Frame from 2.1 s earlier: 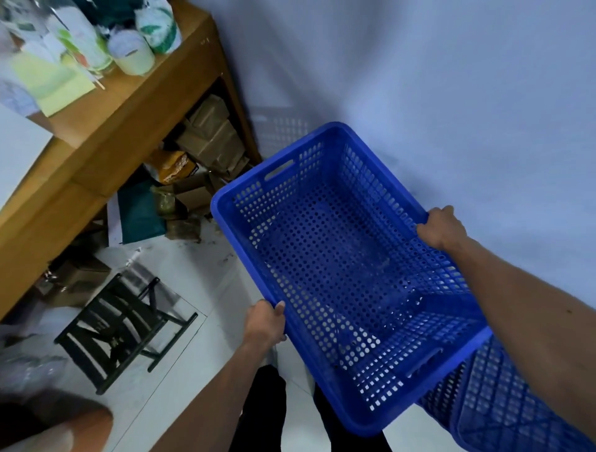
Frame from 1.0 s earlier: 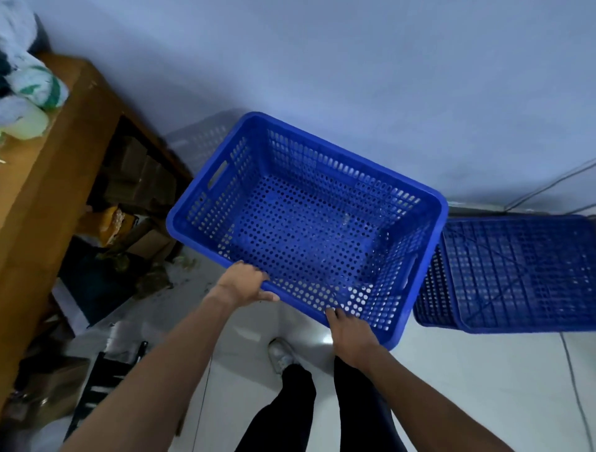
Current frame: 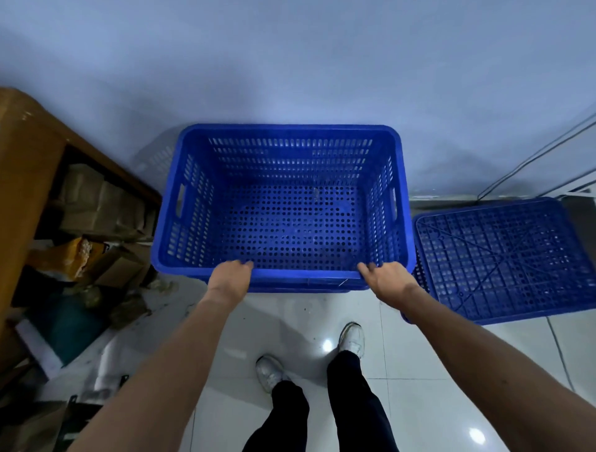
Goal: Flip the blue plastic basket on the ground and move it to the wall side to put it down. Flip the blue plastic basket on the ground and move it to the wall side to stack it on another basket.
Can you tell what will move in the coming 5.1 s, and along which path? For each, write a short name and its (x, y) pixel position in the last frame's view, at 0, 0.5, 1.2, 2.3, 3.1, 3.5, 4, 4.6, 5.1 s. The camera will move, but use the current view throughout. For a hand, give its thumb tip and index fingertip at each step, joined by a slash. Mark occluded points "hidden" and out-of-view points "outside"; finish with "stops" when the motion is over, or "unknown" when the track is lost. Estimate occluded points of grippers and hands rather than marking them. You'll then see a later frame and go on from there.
blue perforated plastic basket: (284, 207) (287, 208) (283, 210) (282, 208) (274, 196) stops
left hand: (236, 276)/(244, 265) (226, 270)/(234, 265) (261, 284)/(250, 264) (268, 279)/(260, 262) (343, 267)/(327, 251) (430, 294)/(404, 283) (561, 313)/(534, 314) (552, 270)/(529, 269) (464, 232)/(459, 222)
right hand: (378, 276)/(362, 259) (382, 277)/(366, 259) (371, 282)/(367, 273) (380, 291)/(377, 265) (426, 316)/(431, 300) (507, 409)/(508, 389) outside (591, 410)/(585, 411) (505, 320)/(503, 325)

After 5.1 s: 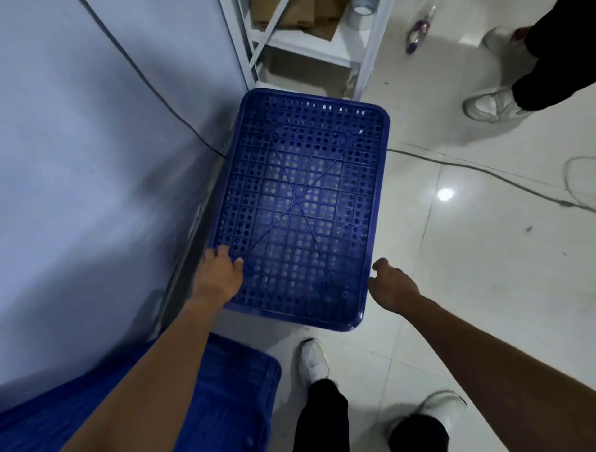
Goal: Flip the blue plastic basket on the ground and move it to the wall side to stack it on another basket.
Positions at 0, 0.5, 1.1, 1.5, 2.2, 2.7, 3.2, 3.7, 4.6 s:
blue perforated plastic basket: (298, 207) (299, 207) (362, 237) (448, 279) (555, 311) (561, 316) (570, 316) (478, 286) (487, 289)
left hand: (239, 258)/(224, 249) (244, 245)/(210, 227) (277, 267)/(272, 260) (356, 297)/(349, 289) (465, 335)/(455, 330) (519, 338)/(511, 321) (595, 339)/(569, 324) (411, 267)/(391, 264) (414, 281)/(397, 270)
right hand: (372, 275)/(377, 270) (364, 251)/(377, 237) (440, 279)/(451, 273) (529, 329)/(536, 321) outside outside (558, 357)/(576, 351) (521, 326)/(529, 314) (544, 332)/(546, 331)

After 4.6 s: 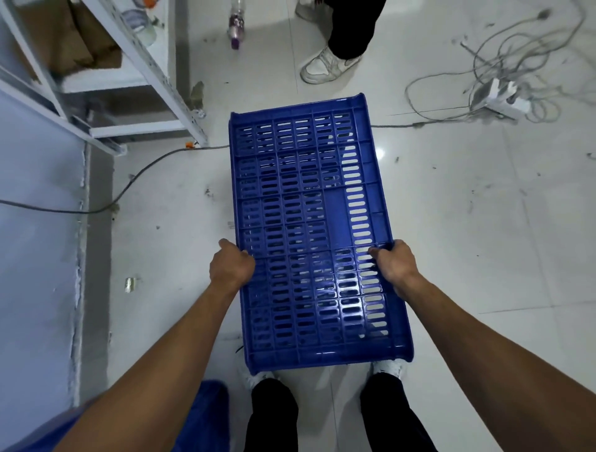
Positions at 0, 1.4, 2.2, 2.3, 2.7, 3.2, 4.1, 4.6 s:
blue perforated plastic basket: (317, 233) (325, 238) (277, 243) (277, 243) (279, 244) (283, 263) outside hidden
left hand: (245, 254)/(232, 252) (271, 243)/(252, 238) (209, 262)/(197, 256) (207, 262)/(197, 255) (204, 254)/(191, 258) (199, 255)/(185, 256) outside unknown
right hand: (373, 249)/(381, 246) (270, 277)/(285, 272) (355, 244)/(359, 231) (353, 236)/(360, 229) (349, 241)/(356, 230) (356, 226)/(362, 230) outside unknown

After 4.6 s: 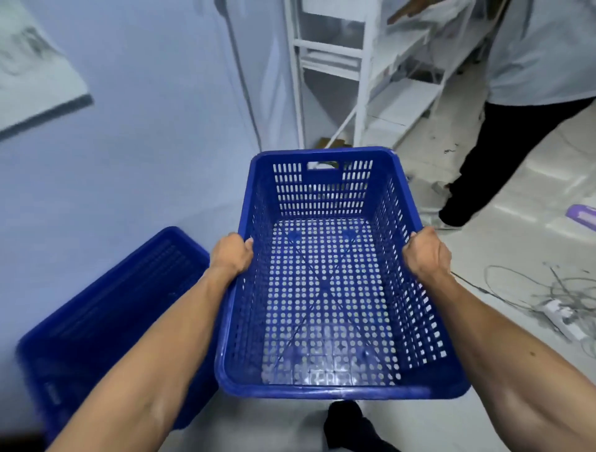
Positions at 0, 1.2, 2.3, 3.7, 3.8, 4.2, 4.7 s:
blue perforated plastic basket: (331, 280) (135, 373) (139, 345) (89, 367) (75, 366) (58, 337) (62, 307)
left hand: (249, 238)/(236, 248) outside outside outside/(2, 448) (3, 444)/(8, 442) (41, 394)/(49, 391) (71, 355)/(59, 353)
right hand: (417, 241)/(424, 241) (152, 252)/(162, 248) (45, 408)/(84, 384) (99, 441)/(74, 412) (111, 415)/(88, 394) (143, 323)/(118, 317) (147, 291)/(147, 277)

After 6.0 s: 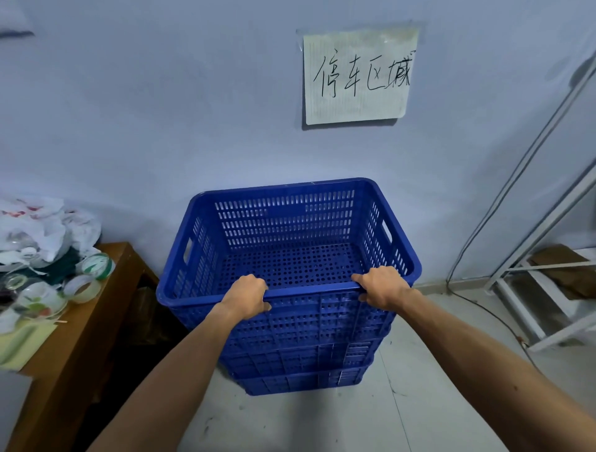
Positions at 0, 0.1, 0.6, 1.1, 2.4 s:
left hand: (270, 304)/(260, 299) (269, 302)/(258, 295) (268, 306)/(260, 294) (263, 305)/(251, 299) (261, 314)/(243, 283)
right hand: (360, 292)/(356, 276) (358, 291)/(355, 275) (356, 299)/(355, 282) (366, 290)/(367, 276) (359, 303)/(363, 287)

